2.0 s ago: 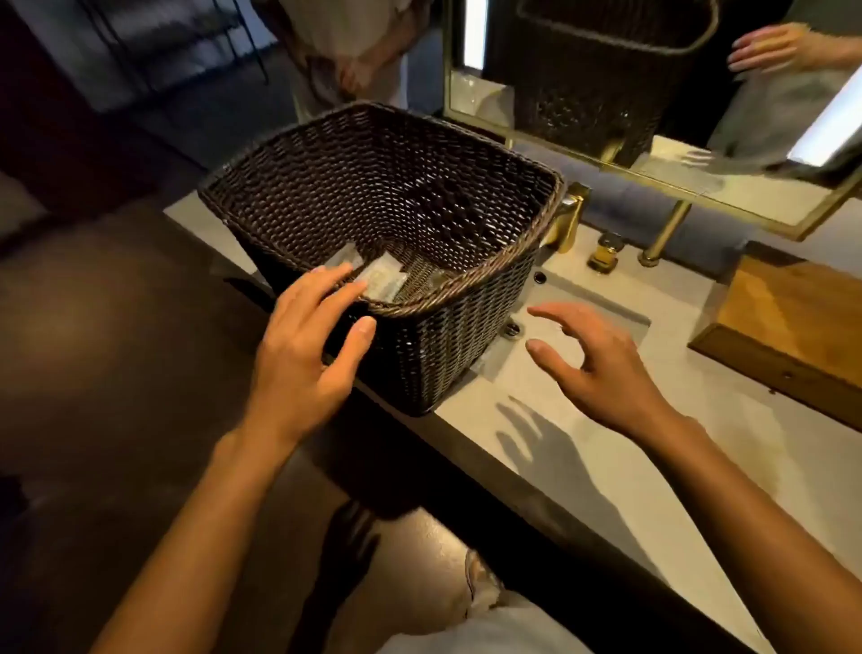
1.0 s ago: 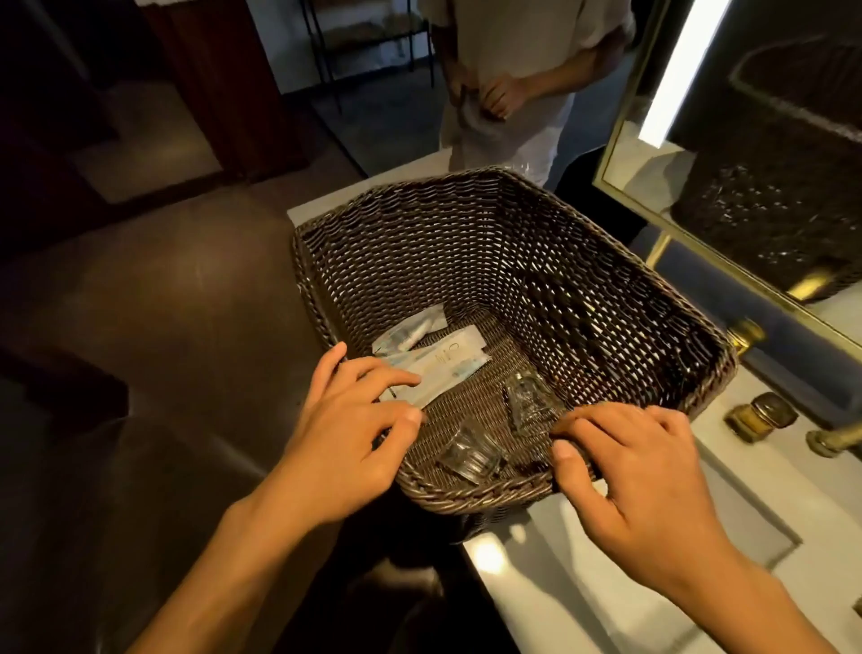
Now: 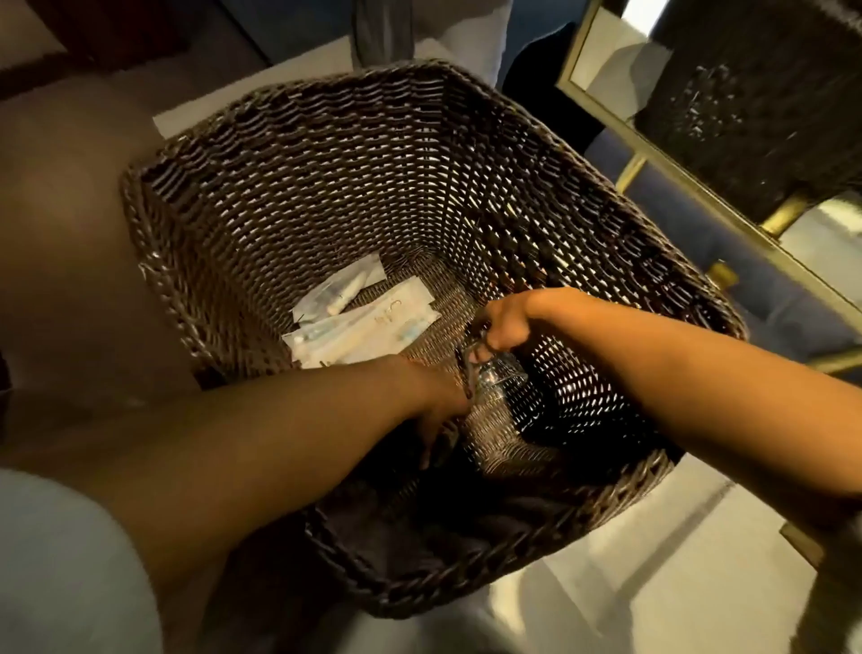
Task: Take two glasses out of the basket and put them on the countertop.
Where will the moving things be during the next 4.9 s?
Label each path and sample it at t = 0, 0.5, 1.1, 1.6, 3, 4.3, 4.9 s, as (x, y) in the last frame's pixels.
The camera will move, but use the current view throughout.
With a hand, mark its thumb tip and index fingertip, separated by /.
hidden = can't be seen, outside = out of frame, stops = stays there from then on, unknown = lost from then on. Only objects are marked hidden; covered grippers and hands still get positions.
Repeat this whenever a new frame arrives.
clear drinking glass: (442, 438) (432, 419) (402, 312) (448, 382) hidden outside outside
clear drinking glass: (493, 369) (489, 363) (487, 282) (634, 302) hidden outside outside
left hand: (428, 466)/(457, 417) (422, 434)/(434, 403) (417, 347)/(435, 283) (487, 392)/(457, 254) unknown
right hand: (474, 359)/(478, 332) (472, 354)/(485, 337) (470, 283)/(475, 238) (633, 304)/(658, 201) unknown

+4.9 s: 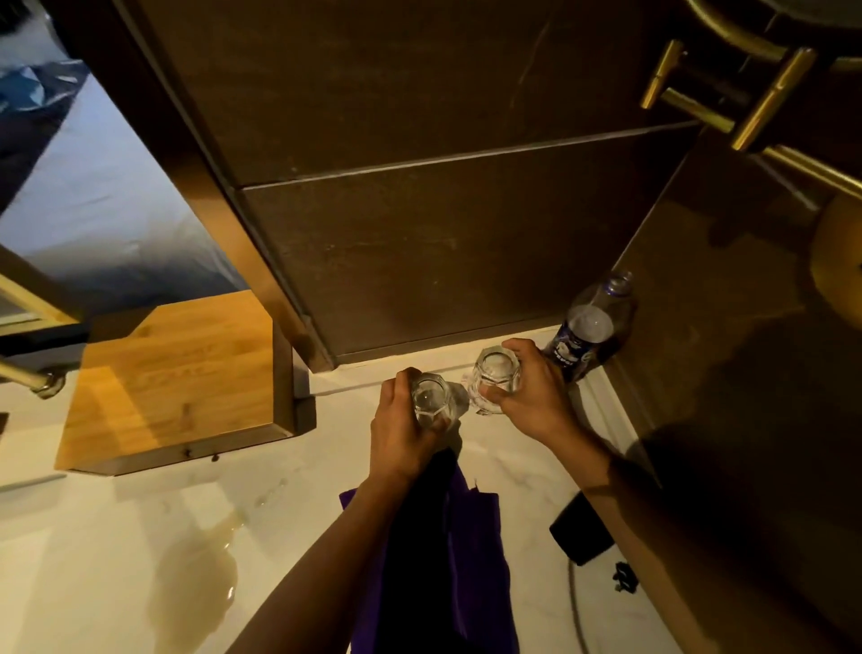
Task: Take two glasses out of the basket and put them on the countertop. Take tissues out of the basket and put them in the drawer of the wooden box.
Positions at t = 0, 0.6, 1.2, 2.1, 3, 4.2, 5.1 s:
left hand: (456, 419)/(420, 372) (438, 408)/(403, 367) (448, 405)/(406, 365) (421, 419)/(371, 368) outside outside unknown
right hand: (481, 394)/(501, 351) (480, 398)/(499, 356) (477, 394)/(500, 350) (466, 430)/(514, 350) outside outside outside

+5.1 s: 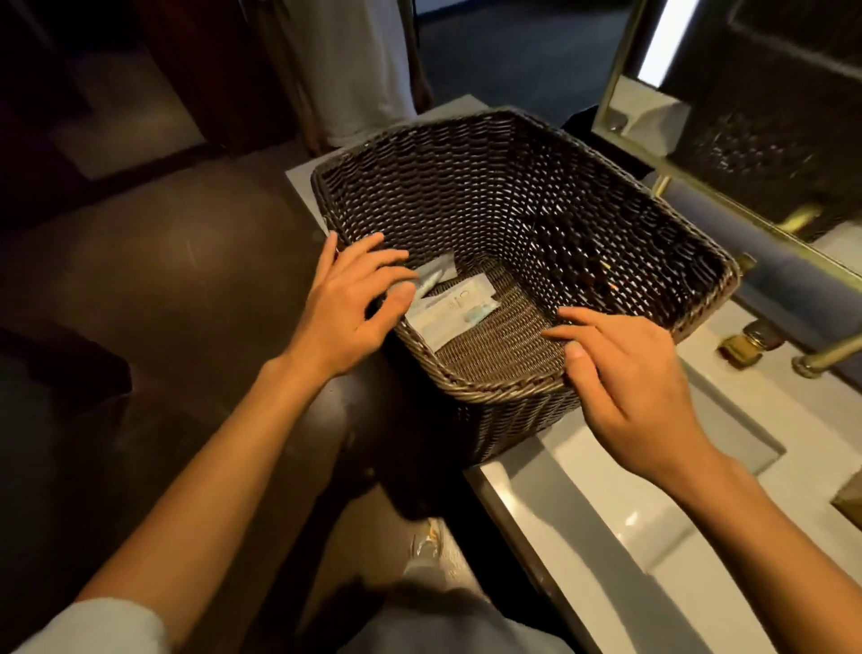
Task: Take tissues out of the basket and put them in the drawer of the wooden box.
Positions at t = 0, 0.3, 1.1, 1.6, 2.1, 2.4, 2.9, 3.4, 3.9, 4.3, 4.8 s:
bunch of white tissue packets: (450, 303) (450, 303) (428, 309) (432, 303) (436, 287) (444, 310) (436, 293) (439, 291) (439, 284) (441, 290) (442, 277)
left hand: (406, 281)/(413, 277) (388, 246)/(403, 257) (375, 241)/(403, 250) (375, 235)/(399, 248) (372, 235)/(393, 248) (375, 235)/(397, 247) (372, 235)/(397, 242) (370, 234)/(400, 240) (367, 233)/(399, 234) (370, 234)/(399, 235) (374, 232)/(403, 243)
right hand: (575, 345)/(551, 334) (535, 335)/(537, 346) (450, 321)/(432, 304) (464, 295)/(446, 287) (436, 285)/(441, 276) (452, 344)/(442, 336) (433, 307)/(436, 286) (441, 311)/(427, 287) (430, 307)/(418, 285) (433, 305)/(419, 282) (435, 284)/(428, 262)

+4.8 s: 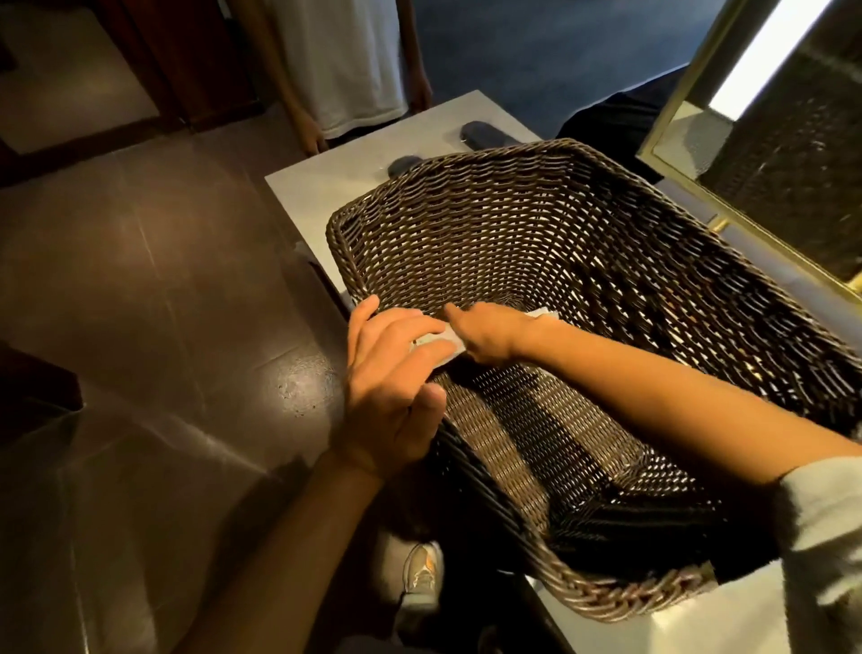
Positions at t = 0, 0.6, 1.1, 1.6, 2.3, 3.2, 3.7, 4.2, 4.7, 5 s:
bunch of white tissue packets: (471, 337) (779, 399) (742, 407) outside outside outside outside outside outside outside
left hand: (434, 357)/(452, 339) (436, 365)/(450, 352) outside/(776, 513) outside/(812, 560) outside outside outside outside outside outside
right hand: (463, 346)/(452, 315) (803, 451)/(827, 428) (778, 473)/(798, 441) outside outside outside outside outside outside outside

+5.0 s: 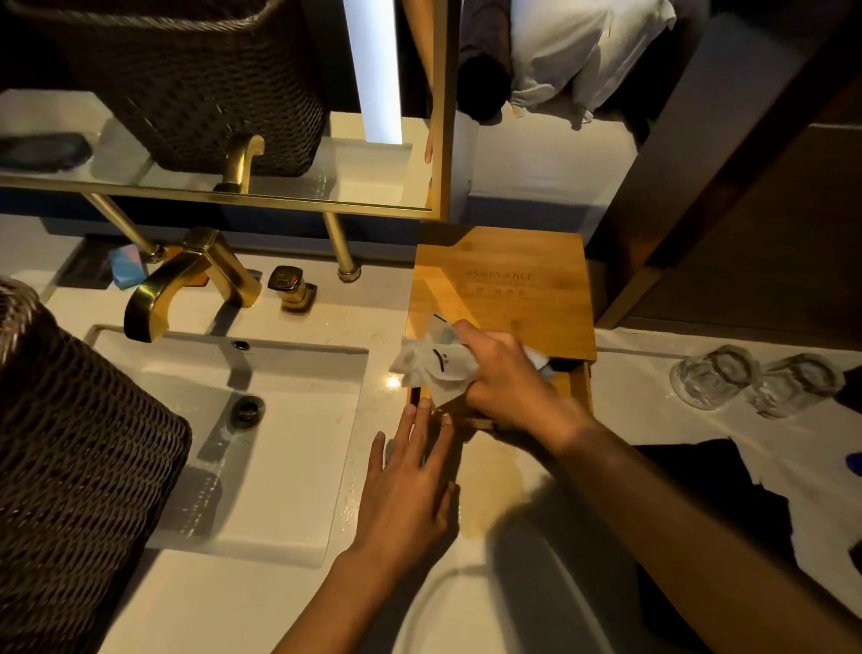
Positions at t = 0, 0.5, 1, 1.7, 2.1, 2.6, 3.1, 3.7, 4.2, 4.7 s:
bunch of white tissue packets: (455, 361) (477, 383) (493, 387) (495, 377) (496, 376) (497, 375) (497, 375) (497, 375) (497, 375) hidden
wooden box drawer: (501, 398) (501, 398) (501, 398) (501, 398) (501, 398) (500, 394) (498, 390) (499, 379) (501, 367) (502, 360)
left hand: (455, 479)/(451, 411) (454, 474)/(449, 409) (490, 431)/(473, 389) (493, 397)/(478, 355) (502, 396)/(494, 371) (489, 290)/(484, 255) stops
right hand: (449, 384)/(441, 337) (465, 407)/(466, 361) (497, 421)/(507, 385) (486, 388)/(499, 356) (499, 414)/(508, 385) (496, 432)/(486, 434) (491, 430)/(484, 436) (490, 409)/(485, 410) (493, 385)/(486, 387) (491, 368)/(484, 372)

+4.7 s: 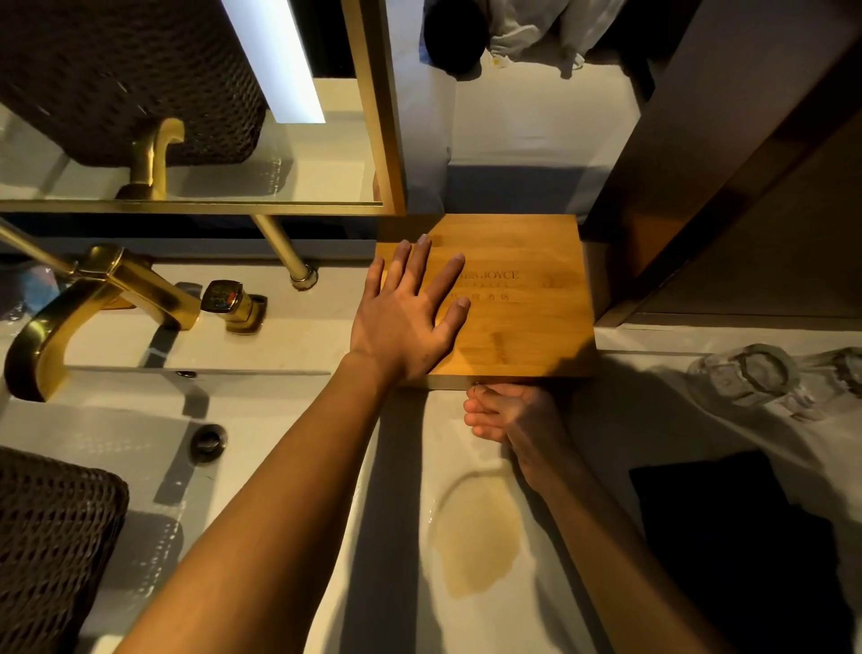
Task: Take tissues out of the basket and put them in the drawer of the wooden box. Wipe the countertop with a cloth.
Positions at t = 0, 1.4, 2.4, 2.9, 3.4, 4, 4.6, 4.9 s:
purple cloth: (737, 556) (741, 582) (560, 502) (638, 604) (521, 508) (651, 573) (462, 568) (625, 644)
left hand: (460, 298)/(453, 251) outside/(324, 600) outside/(323, 591) outside/(320, 594) outside/(318, 592) outside/(317, 595) outside/(307, 596) outside/(306, 605)
right hand: (472, 391)/(465, 395) (703, 588)/(728, 525) (507, 508)/(517, 447) (594, 617)/(599, 543) (470, 522)/(470, 458) (603, 585)/(606, 509) (432, 614)/(403, 544) outside/(583, 590)

